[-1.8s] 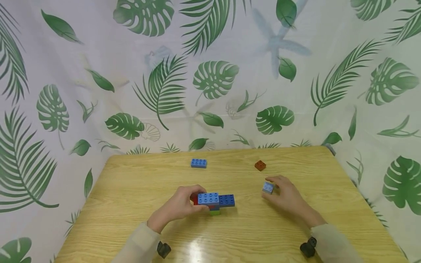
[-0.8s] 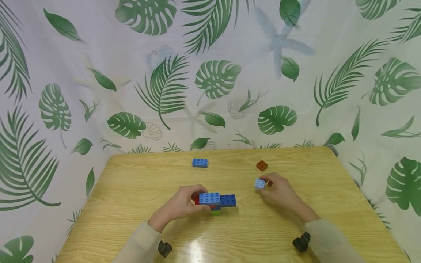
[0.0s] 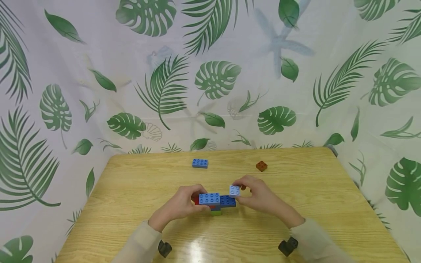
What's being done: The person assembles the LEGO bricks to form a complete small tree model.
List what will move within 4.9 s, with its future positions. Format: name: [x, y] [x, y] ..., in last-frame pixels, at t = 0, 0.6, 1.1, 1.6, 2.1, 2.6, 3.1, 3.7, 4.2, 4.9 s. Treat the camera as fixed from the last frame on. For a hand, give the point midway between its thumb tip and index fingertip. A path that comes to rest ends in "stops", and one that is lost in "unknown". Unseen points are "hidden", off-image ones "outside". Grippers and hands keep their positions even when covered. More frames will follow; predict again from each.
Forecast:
small light blue square brick: [235, 191] [226, 197] stops
left hand: [215, 197] [215, 197] [215, 197] [215, 197] [215, 195] [211, 175] [202, 162] [204, 159] [205, 161] [207, 163]
right hand: [239, 187] [230, 192] stops

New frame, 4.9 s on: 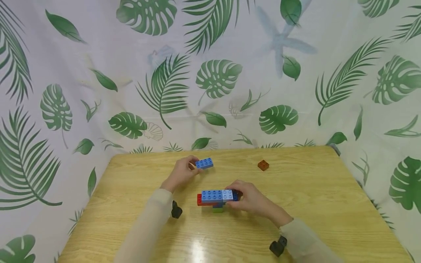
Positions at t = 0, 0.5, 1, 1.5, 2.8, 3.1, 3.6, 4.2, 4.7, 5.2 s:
blue 2x4 brick: [205, 164] [208, 167] [212, 177] [214, 187] [214, 192] stops
left hand: [208, 163] [212, 166] [215, 175] [216, 184] [218, 190] [218, 190] [218, 191] [218, 192] [221, 189] [221, 189]

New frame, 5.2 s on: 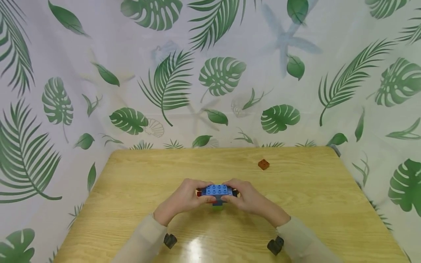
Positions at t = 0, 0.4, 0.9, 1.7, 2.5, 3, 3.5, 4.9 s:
small brown square brick: [263, 164] [263, 164] [263, 164] [263, 164] [263, 165] [253, 165] [239, 170] [217, 185]
right hand: [227, 187] [226, 187] [227, 185] [267, 161] [267, 162] [258, 163] [246, 168] [225, 182]

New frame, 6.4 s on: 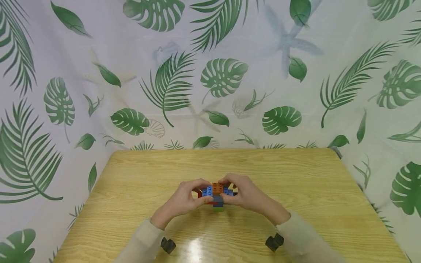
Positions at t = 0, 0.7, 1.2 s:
small light blue square brick: [230, 193] [232, 193] [232, 176]
blue 2x4 brick: [216, 194] [220, 189] [222, 170]
small brown square brick: [218, 188] [220, 181] [222, 164]
multicolored LEGO tree model: [218, 200] [220, 197] [222, 182]
left hand: [220, 188] [220, 181] [220, 170]
right hand: [225, 185] [234, 184] [235, 173]

